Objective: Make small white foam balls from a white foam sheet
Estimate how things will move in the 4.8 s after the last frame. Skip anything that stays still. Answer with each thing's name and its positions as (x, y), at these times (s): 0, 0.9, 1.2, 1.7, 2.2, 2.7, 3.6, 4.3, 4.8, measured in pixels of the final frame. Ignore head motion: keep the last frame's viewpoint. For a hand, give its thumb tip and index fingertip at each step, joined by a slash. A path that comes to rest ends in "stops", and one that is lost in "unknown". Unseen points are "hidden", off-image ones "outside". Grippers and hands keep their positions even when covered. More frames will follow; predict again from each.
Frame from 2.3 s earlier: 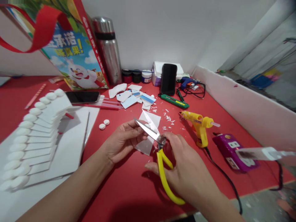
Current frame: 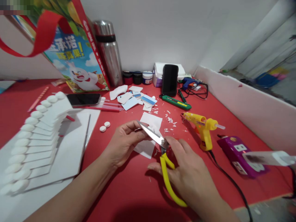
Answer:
scissors with yellow and red handles: (164, 150) (179, 143) (167, 148) (166, 150) (165, 152) (171, 159) (171, 157) (179, 143) (169, 141)
left hand: (150, 132)/(148, 128) (146, 130)/(148, 123) (146, 130)/(147, 127) (148, 132)/(148, 130) (150, 131)/(148, 134) (152, 135)/(151, 136) (152, 139)/(151, 132) (148, 132)/(150, 125) (145, 130)/(145, 124)
right hand: (148, 164)/(165, 139) (167, 150)/(174, 137) (154, 162)/(167, 137) (153, 164)/(165, 140) (155, 167)/(166, 143) (162, 165)/(169, 149) (156, 164)/(168, 144) (175, 147)/(179, 139) (168, 148)/(177, 147)

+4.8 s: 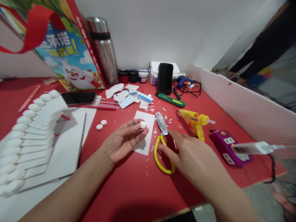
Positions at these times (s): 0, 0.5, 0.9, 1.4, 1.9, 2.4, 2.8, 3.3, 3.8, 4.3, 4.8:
small white foam ball: (143, 125) (127, 115) (113, 118) (111, 118) (111, 118) (111, 118) (111, 118) (111, 118) hidden hidden hidden
thin white rectangular sheet: (144, 134) (144, 134) (144, 134) (143, 122) (153, 98) (149, 114) (136, 119) (139, 123) (146, 126) (146, 132) (146, 132)
left hand: (141, 127)/(141, 121) (129, 115)/(126, 111) (113, 118)/(118, 118) (87, 99)/(95, 100) (145, 129)/(151, 130) (144, 129)/(133, 98) (133, 118)/(135, 111) (137, 124)/(138, 119) (133, 122)/(135, 118) (134, 121)/(135, 119) (130, 118)/(132, 114)
right hand: (164, 143)/(172, 142) (170, 140)/(172, 140) (159, 138)/(165, 140) (150, 126)/(148, 128) (163, 92)/(163, 97) (152, 101)/(152, 100) (149, 100)/(150, 104) (160, 96)/(157, 96) (142, 120)/(146, 122) (141, 121)/(144, 120) (144, 118)/(138, 110)

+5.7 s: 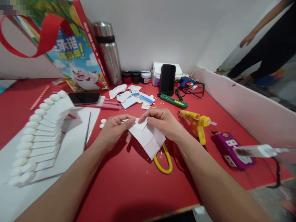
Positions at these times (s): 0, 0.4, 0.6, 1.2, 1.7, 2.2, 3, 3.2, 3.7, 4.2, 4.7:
thin white rectangular sheet: (148, 135) (146, 133) (146, 132) (147, 130) (149, 130) (152, 134) (147, 124) (149, 124) (155, 140) (156, 139) (153, 122)
left hand: (135, 119)/(136, 124) (133, 116)/(131, 129) (132, 116)/(132, 126) (133, 118)/(139, 120) (133, 120)/(138, 117) (137, 124)/(141, 118) (131, 118)/(131, 116) (132, 118)/(132, 118) (139, 125)/(141, 124) (141, 123)/(141, 126) (139, 124)/(141, 120)
right hand: (148, 122)/(140, 123) (144, 115)/(140, 114) (140, 120)/(145, 121) (141, 122)/(146, 117) (149, 121)/(144, 119) (147, 120)/(147, 128) (152, 113)/(151, 110) (160, 106)/(155, 106) (138, 128)/(136, 138) (141, 131)/(141, 135) (149, 124)/(143, 117)

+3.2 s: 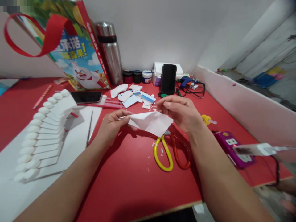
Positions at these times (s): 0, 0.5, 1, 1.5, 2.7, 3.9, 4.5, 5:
thin white rectangular sheet: (150, 123) (156, 138) (157, 137) (155, 121) (157, 139) (166, 142) (169, 144) (167, 144)
left hand: (133, 117)/(133, 116) (141, 124)/(142, 123) (142, 122)/(142, 125) (141, 122)/(143, 118) (139, 123)/(140, 121) (139, 124)/(143, 122) (141, 124)/(137, 134) (141, 126)/(138, 131)
right hand: (162, 105)/(157, 105) (140, 127)/(138, 136) (143, 130)/(142, 134) (150, 122)/(144, 116) (137, 129)/(143, 137) (144, 123)/(148, 129) (144, 125)/(152, 130) (145, 124)/(149, 130)

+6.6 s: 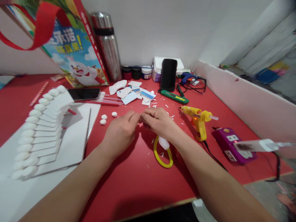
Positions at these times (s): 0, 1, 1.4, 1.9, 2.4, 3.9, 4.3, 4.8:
thin white rectangular sheet: (163, 141) (157, 132) (156, 129) (155, 129) (149, 132) (159, 133) (161, 134) (147, 122)
left hand: (134, 121)/(138, 123) (137, 116)/(140, 118) (138, 116)/(141, 117) (137, 116)/(140, 116) (136, 117)/(138, 115) (136, 116)/(138, 115) (136, 116)/(138, 114) (135, 114)/(135, 113)
right hand: (144, 116)/(148, 124) (139, 112)/(143, 116) (139, 114)/(144, 116) (140, 113)/(143, 116) (138, 113)/(139, 117) (138, 110)/(143, 114) (136, 115)/(142, 117) (140, 114)/(143, 115)

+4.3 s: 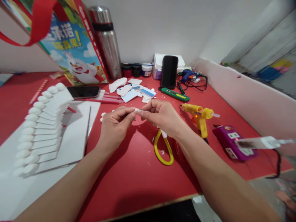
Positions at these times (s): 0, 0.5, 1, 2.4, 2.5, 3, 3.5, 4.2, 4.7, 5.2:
thin white rectangular sheet: (162, 132) (147, 120) (147, 114) (155, 137) (154, 137) (156, 138) (152, 125) (145, 116) (140, 110) (151, 123)
right hand: (136, 112)/(142, 114) (140, 112)/(143, 113) (141, 113)/(143, 112) (140, 113)/(141, 120) (140, 113)/(141, 121) (141, 113)/(139, 119) (138, 108)/(143, 119) (139, 113)/(141, 120) (141, 112)/(140, 119) (137, 113)/(141, 117)

